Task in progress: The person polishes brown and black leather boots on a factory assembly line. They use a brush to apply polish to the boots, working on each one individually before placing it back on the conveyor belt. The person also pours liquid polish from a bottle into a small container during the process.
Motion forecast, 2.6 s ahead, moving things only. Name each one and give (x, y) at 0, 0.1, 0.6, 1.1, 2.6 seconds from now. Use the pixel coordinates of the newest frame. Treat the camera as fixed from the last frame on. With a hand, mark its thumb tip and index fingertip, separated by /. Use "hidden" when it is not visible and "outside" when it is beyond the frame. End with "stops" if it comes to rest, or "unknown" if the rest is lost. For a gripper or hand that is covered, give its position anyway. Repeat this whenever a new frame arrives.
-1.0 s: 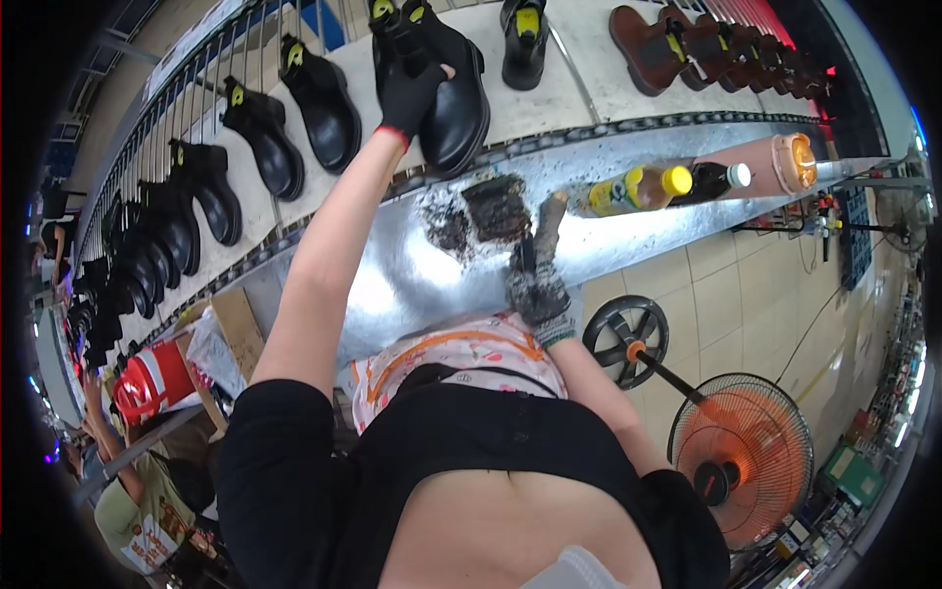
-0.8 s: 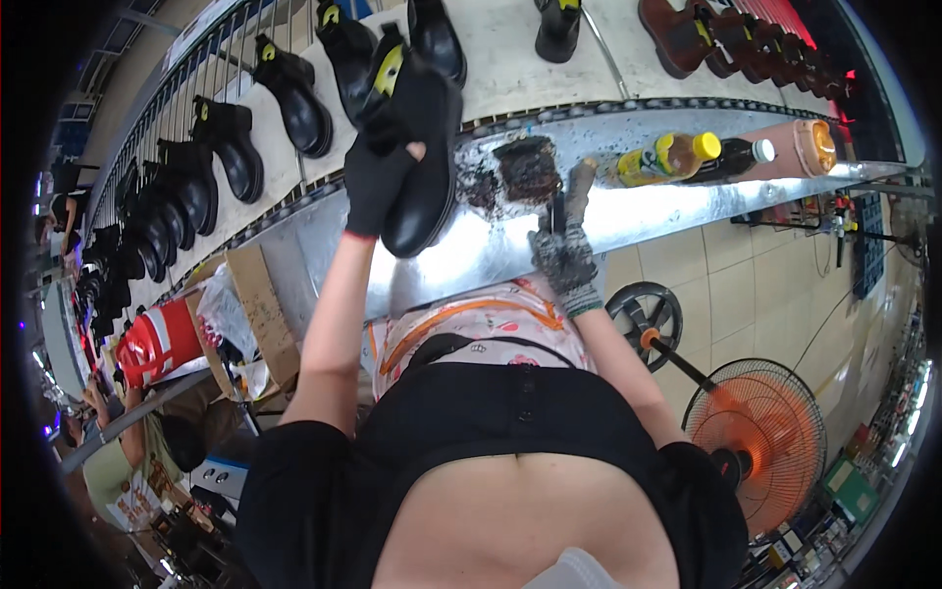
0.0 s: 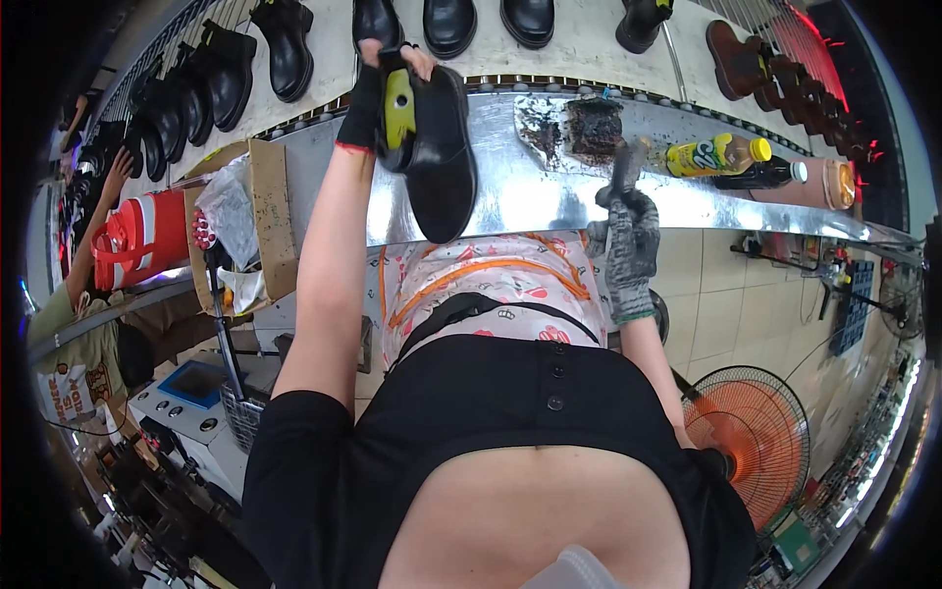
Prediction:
black leather ankle boot: (430, 147) (432, 138) (441, 153) (438, 155) (378, 138)
small polish brush: (620, 180) (616, 189) (566, 139) (551, 132) (506, 183)
left hand: (350, 48)/(415, 76) (318, 83)/(406, 91) (306, 159)/(421, 144) (311, 165)/(424, 148) (257, 118)/(310, 97)
right hand: (619, 204)/(625, 191) (618, 206)/(620, 189) (618, 201)/(582, 148) (605, 200)/(571, 138) (526, 206)/(506, 182)

